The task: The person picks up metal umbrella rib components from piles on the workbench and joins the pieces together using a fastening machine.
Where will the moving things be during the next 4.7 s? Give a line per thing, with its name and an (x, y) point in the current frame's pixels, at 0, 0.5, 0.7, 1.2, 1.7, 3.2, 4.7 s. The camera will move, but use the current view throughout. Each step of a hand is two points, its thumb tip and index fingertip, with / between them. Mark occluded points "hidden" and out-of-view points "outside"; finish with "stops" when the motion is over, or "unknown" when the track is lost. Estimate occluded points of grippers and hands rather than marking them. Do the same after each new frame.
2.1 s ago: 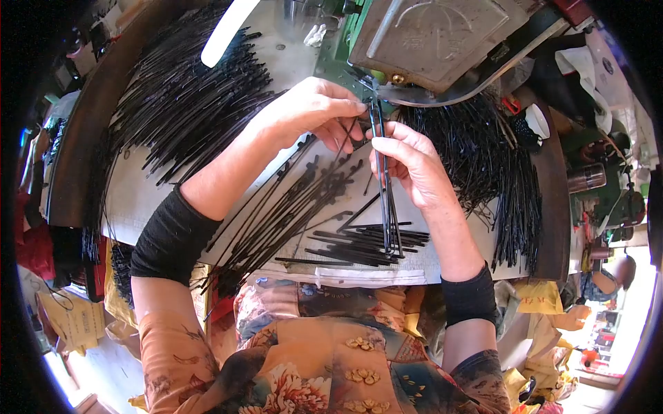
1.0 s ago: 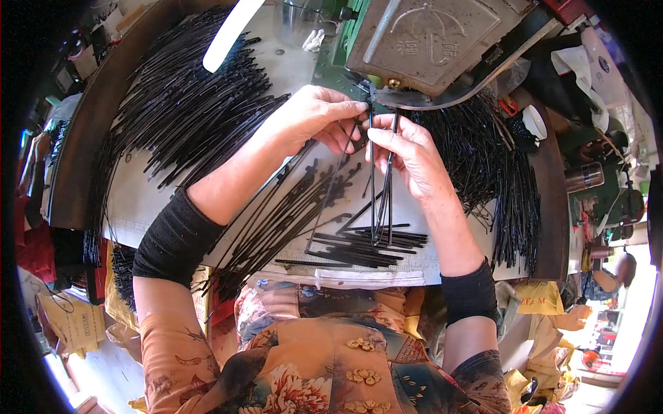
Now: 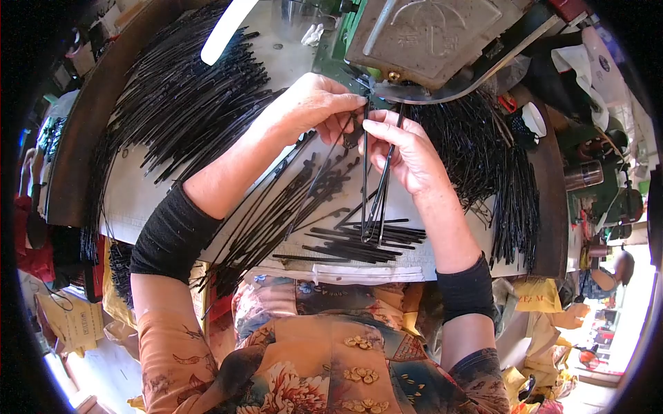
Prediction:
folding black umbrella rib assembly: (373, 174) (373, 174) (380, 174) (430, 185) hidden hidden hidden
short black metal strut: hidden hidden hidden hidden (367, 196) (350, 131) (332, 113)
left hand: (368, 97)/(355, 119) (367, 96)/(354, 118) (370, 98)/(355, 119) (369, 139)/(359, 146) (357, 218)/(346, 207) (349, 142)/(344, 150) (352, 101)/(351, 111)
right hand: (369, 121)/(364, 120) (369, 120)/(362, 122) (374, 119)/(364, 122) (419, 150)/(407, 154) (492, 166)/(495, 153) (384, 132)/(381, 131) (386, 136)/(378, 126)

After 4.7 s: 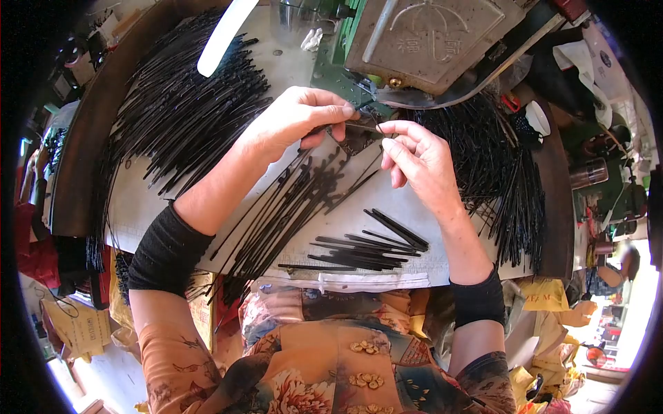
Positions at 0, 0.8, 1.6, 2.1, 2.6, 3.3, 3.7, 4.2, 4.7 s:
right hand: (389, 142)/(380, 132) (389, 136)/(381, 128) (389, 136)/(379, 128) (389, 135)/(379, 127) (389, 134)/(378, 125) (392, 138)/(381, 127) (393, 134)/(382, 124) (393, 136)/(383, 128) (401, 130)/(389, 123)

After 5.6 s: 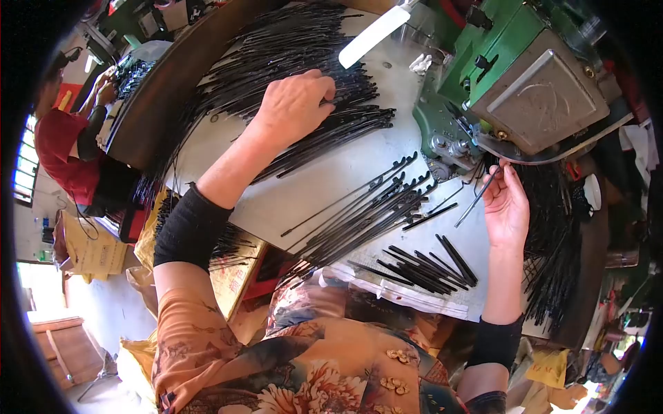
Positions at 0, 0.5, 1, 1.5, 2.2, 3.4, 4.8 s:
short black metal strut: (477, 198) (468, 240) (465, 231) (470, 227) (469, 225) (465, 222) hidden
black channel umbrella rib: (306, 112) (354, 131) (404, 171) (410, 170) (410, 169) (406, 166) (439, 177)
left hand: (330, 104)/(326, 94) (390, 122)/(392, 112) (454, 148)/(458, 139) (462, 148)/(465, 140) (460, 146)/(464, 139) (461, 146)/(448, 159) (458, 184)/(443, 187)
right hand: (510, 170)/(504, 160) (475, 176)/(462, 174) (462, 178)/(448, 173) (466, 177)/(453, 172) (466, 177)/(451, 170) (461, 180)/(444, 175) (486, 171)/(468, 165)

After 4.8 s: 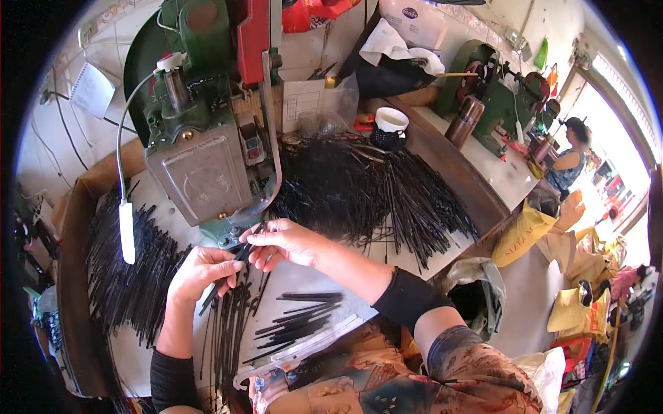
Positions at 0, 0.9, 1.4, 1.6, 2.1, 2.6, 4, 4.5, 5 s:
black channel umbrella rib: (228, 271) (231, 229) (242, 233) (251, 262) (260, 263) (263, 282) (264, 279) (263, 277) (266, 272)
long thin black rib with joint tip: hidden (202, 327) (202, 327) (202, 327) (196, 316) (193, 312) hidden hidden hidden
left hand: (239, 265)/(236, 274) (213, 237)/(218, 245) (212, 243)/(217, 250) (226, 263)/(230, 268) (213, 283)/(209, 280) (209, 276)/(207, 269) (216, 246)/(223, 239) (218, 240)/(224, 233) (224, 234)/(229, 226)
right hand: (252, 235)/(245, 240) (264, 209)/(259, 213) (269, 205)/(263, 204) (249, 255)/(248, 247) (250, 259)/(247, 255) (250, 275)/(243, 269) (251, 270)/(244, 263) (249, 267)/(244, 259) (251, 261)/(246, 252)

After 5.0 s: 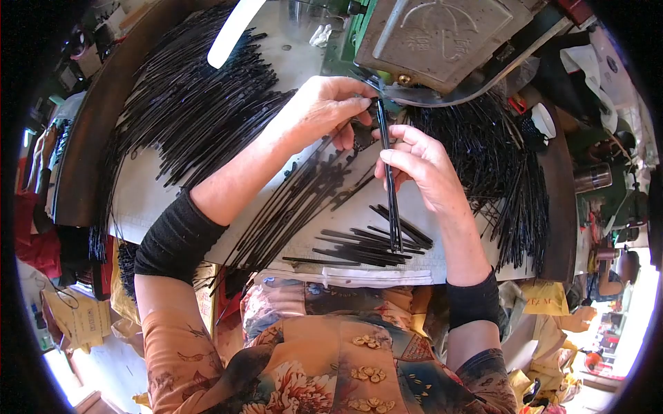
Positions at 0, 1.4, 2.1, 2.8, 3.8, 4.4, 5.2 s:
black channel umbrella rib: (390, 174) (392, 180) (391, 178) (385, 178) (398, 174) (487, 200) hidden
long thin black rib with joint tip: hidden (339, 189) (335, 182) (337, 179) (333, 176) hidden hidden
short black metal strut: (354, 189) (354, 189) (354, 189) (354, 189) (354, 189) (354, 189) (382, 174)
left hand: (369, 101)/(373, 97) (375, 108)/(373, 117) (376, 104)/(370, 124) (377, 102)/(369, 121) (375, 101)/(370, 119) (376, 156)/(367, 153) (366, 178)/(359, 177)
right hand: (387, 151)/(377, 137) (385, 136)/(378, 131) (381, 132)/(377, 128) (380, 128)/(374, 125) (388, 127)/(380, 127) (481, 182)/(472, 177) (404, 283)/(391, 261)

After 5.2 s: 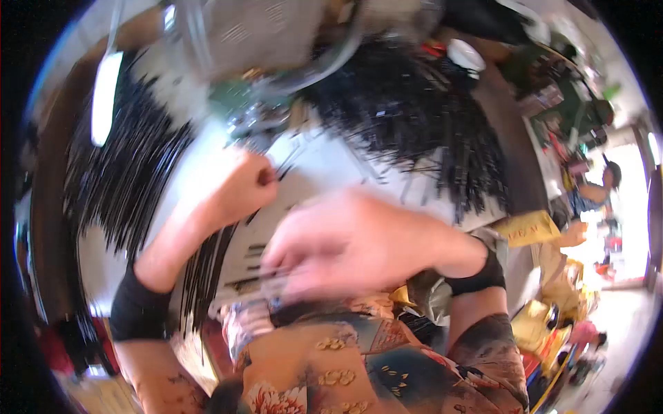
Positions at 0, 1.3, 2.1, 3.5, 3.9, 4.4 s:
short black metal strut: (278, 174) (266, 164) (247, 151) (229, 150) (224, 152) (222, 151)
thin hooked wire: hidden hidden hidden (306, 117) (279, 145) (284, 140)
left hand: (268, 183)/(264, 184) (271, 171)/(275, 159) (256, 156)/(256, 147) (246, 139)/(259, 132) (241, 137)/(256, 124) (244, 135)/(259, 134)
right hand: (306, 287)/(287, 268) (311, 391)/(285, 394) (364, 141)/(361, 126) (312, 119)/(314, 116) (275, 141)/(275, 135) (282, 138)/(280, 134)

